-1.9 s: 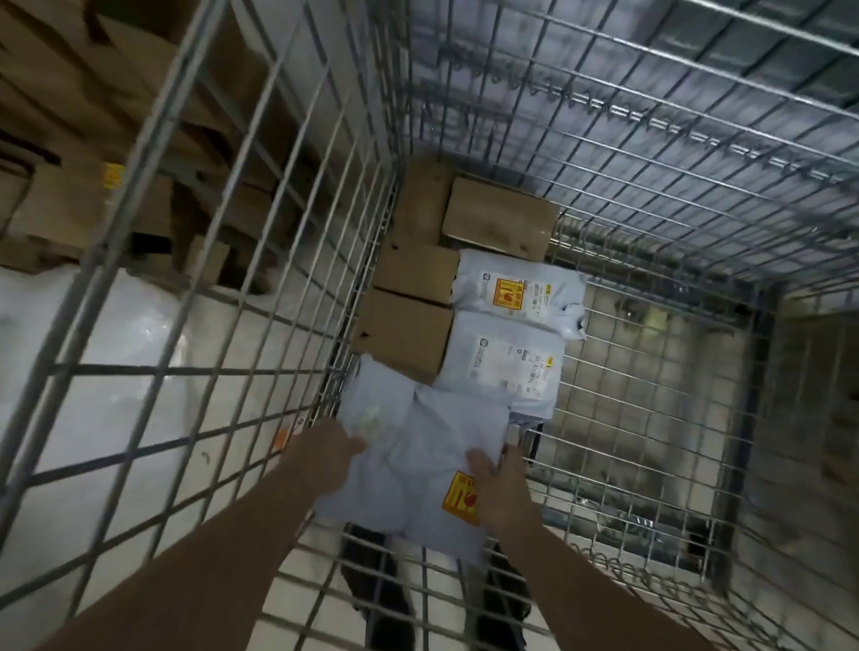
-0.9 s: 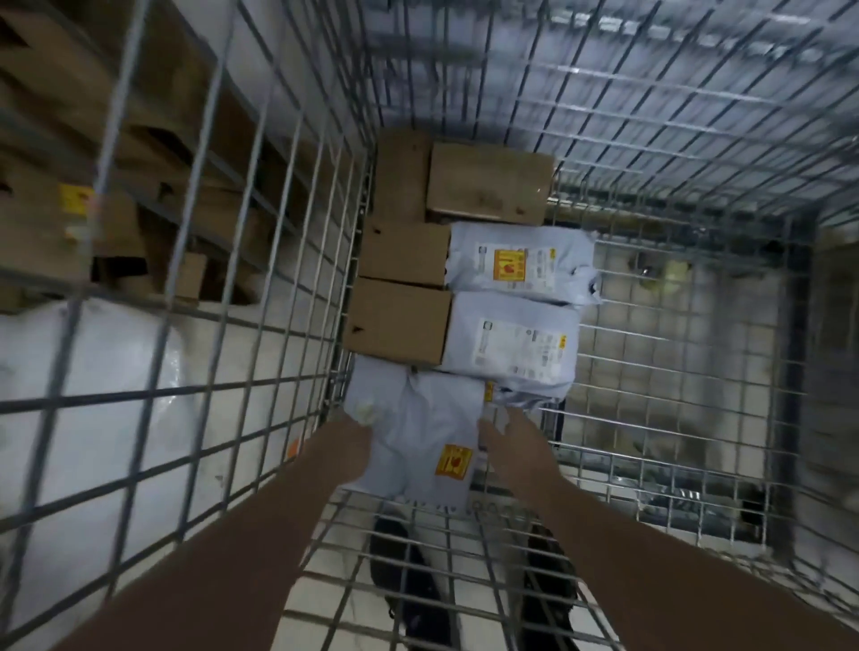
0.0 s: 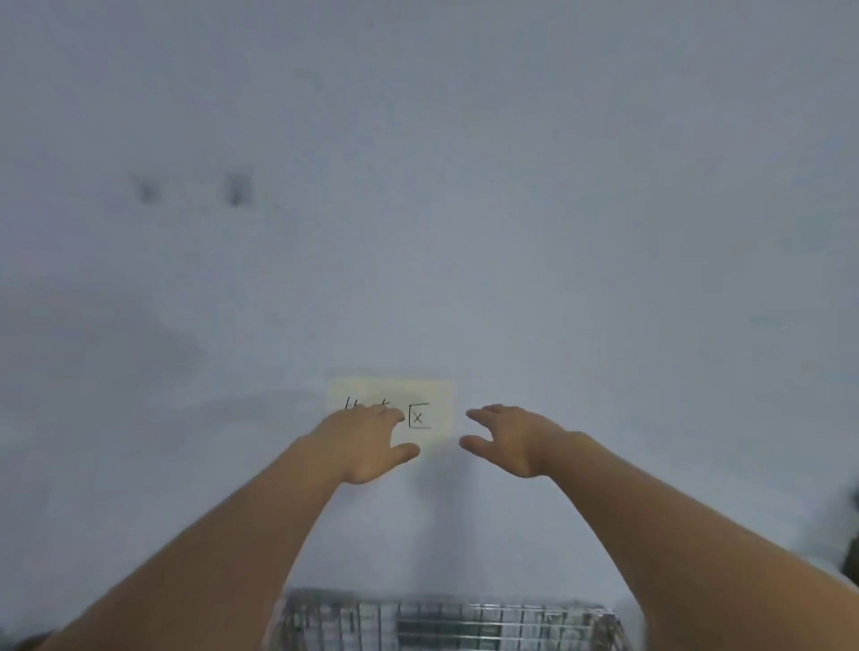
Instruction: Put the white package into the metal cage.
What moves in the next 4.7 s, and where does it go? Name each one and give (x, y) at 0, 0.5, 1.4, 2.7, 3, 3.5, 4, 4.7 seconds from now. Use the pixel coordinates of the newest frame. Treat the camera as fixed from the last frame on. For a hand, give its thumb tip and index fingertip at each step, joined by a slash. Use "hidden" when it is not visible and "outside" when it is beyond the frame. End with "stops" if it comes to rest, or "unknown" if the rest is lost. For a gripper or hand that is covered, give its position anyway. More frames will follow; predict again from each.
white package with handwritten numbers: hidden hidden (845, 627) (845, 627) (845, 627) (845, 627) (845, 623) outside
left hand: (416, 444)/(403, 412) (471, 410)/(448, 376) outside outside outside (843, 605)/(800, 587) (825, 582)/(769, 571) (833, 579)/(779, 541)
right hand: (463, 436)/(471, 406) (524, 421)/(538, 386) outside outside outside outside outside outside

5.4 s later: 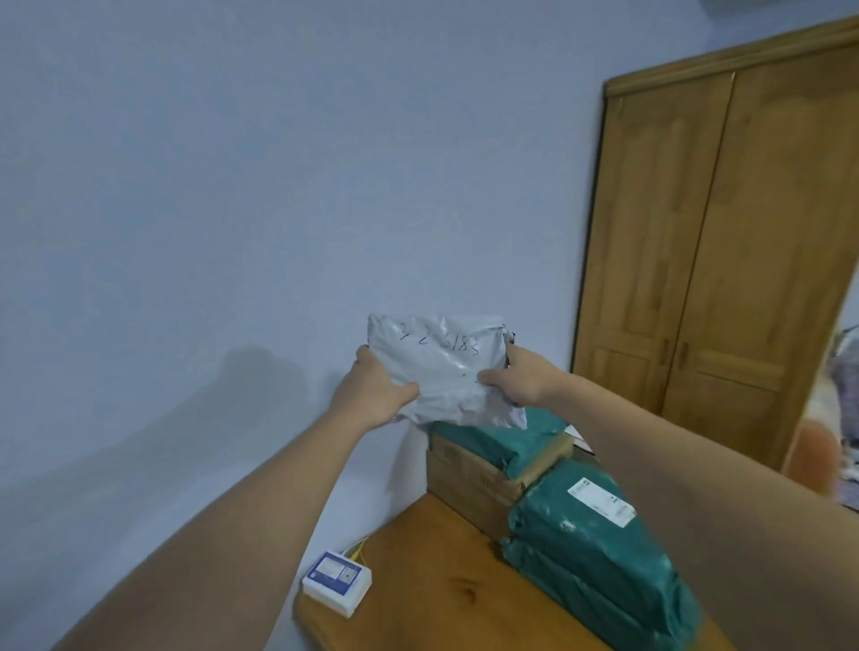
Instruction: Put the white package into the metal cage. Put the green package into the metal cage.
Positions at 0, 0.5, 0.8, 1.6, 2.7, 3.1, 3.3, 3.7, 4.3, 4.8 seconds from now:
white package with handwritten numbers: (443, 369) (404, 438) (219, 598) outside outside outside outside outside hidden hidden
left hand: (416, 387)/(373, 360) (309, 465)/(296, 432) outside/(29, 624) unknown
right hand: (478, 375)/(488, 371) (457, 437)/(455, 418) (298, 571)/(296, 521) outside outside outside outside outside outside outside

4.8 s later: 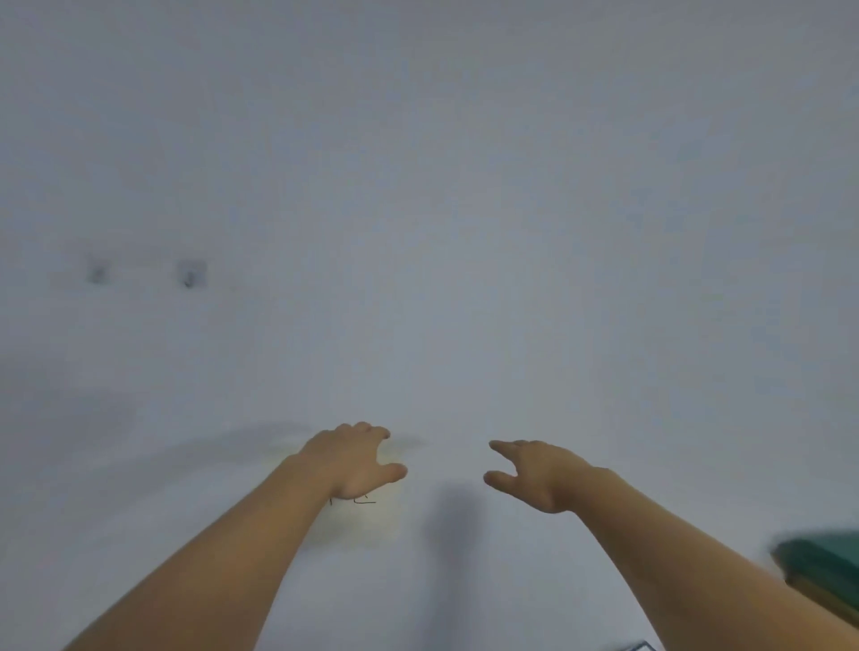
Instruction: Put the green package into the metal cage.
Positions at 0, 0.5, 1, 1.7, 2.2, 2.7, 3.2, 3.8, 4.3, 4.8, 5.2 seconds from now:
left hand: (404, 464)/(389, 427) (478, 482)/(465, 445) outside/(715, 581) outside outside outside outside outside outside outside outside
right hand: (487, 472)/(494, 438) (572, 505)/(587, 466) outside unknown

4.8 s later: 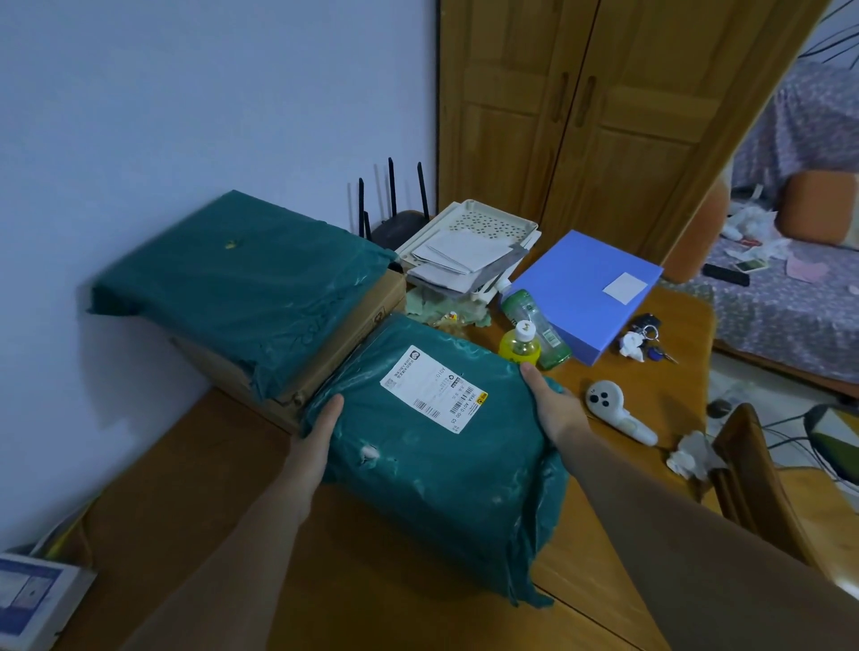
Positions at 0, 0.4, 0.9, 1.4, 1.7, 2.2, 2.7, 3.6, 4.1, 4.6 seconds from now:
thick green package with label: (440, 436) (440, 433) (441, 442) (588, 389) hidden hidden hidden hidden hidden outside
left hand: (335, 394)/(313, 416) (337, 394)/(316, 413) (335, 397)/(299, 422) (164, 298)/(224, 359) unknown
right hand: (528, 356)/(552, 386) (527, 354)/(551, 385) (552, 356)/(573, 385) outside/(801, 222) unknown

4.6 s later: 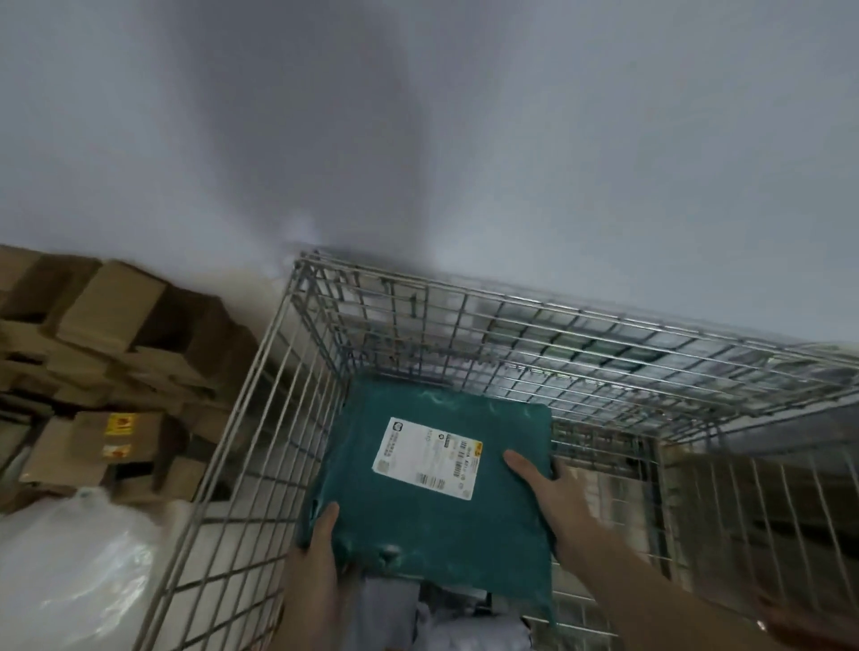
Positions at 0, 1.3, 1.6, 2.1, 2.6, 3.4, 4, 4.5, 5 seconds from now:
thick green package with label: (432, 486) (402, 429) (420, 426) hidden hidden hidden hidden hidden hidden
left hand: (337, 494)/(329, 514) (361, 449)/(340, 481) (413, 410)/(367, 389) unknown
right hand: (500, 457)/(519, 454) (457, 401)/(482, 396) (494, 356)/(506, 325) unknown

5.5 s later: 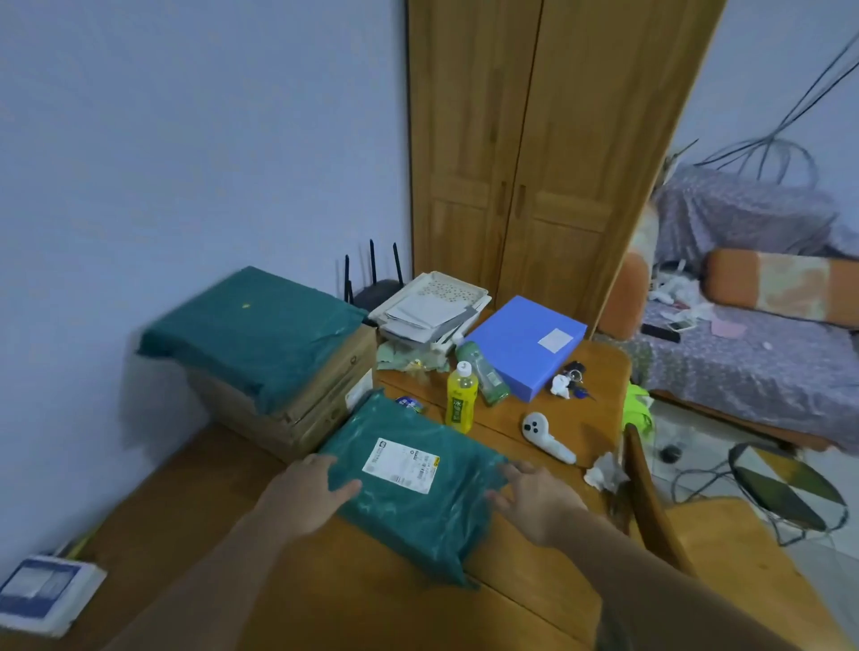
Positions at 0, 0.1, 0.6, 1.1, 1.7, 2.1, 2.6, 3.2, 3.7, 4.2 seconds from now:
flatter green package with label: (409, 481) (409, 481) (409, 485) (408, 490) (450, 467) (470, 568) outside hidden hidden hidden
left hand: (363, 479)/(336, 453) (363, 462)/(326, 446) (379, 438)/(333, 439) (375, 456)/(326, 453) (352, 457)/(306, 437) (24, 617)/(114, 459) outside unknown
right hand: (485, 485)/(496, 459) (483, 482)/(498, 461) (432, 489)/(454, 504) (446, 491)/(460, 507) (551, 468)/(553, 438) (787, 551)/(693, 499) outside/(569, 579) unknown

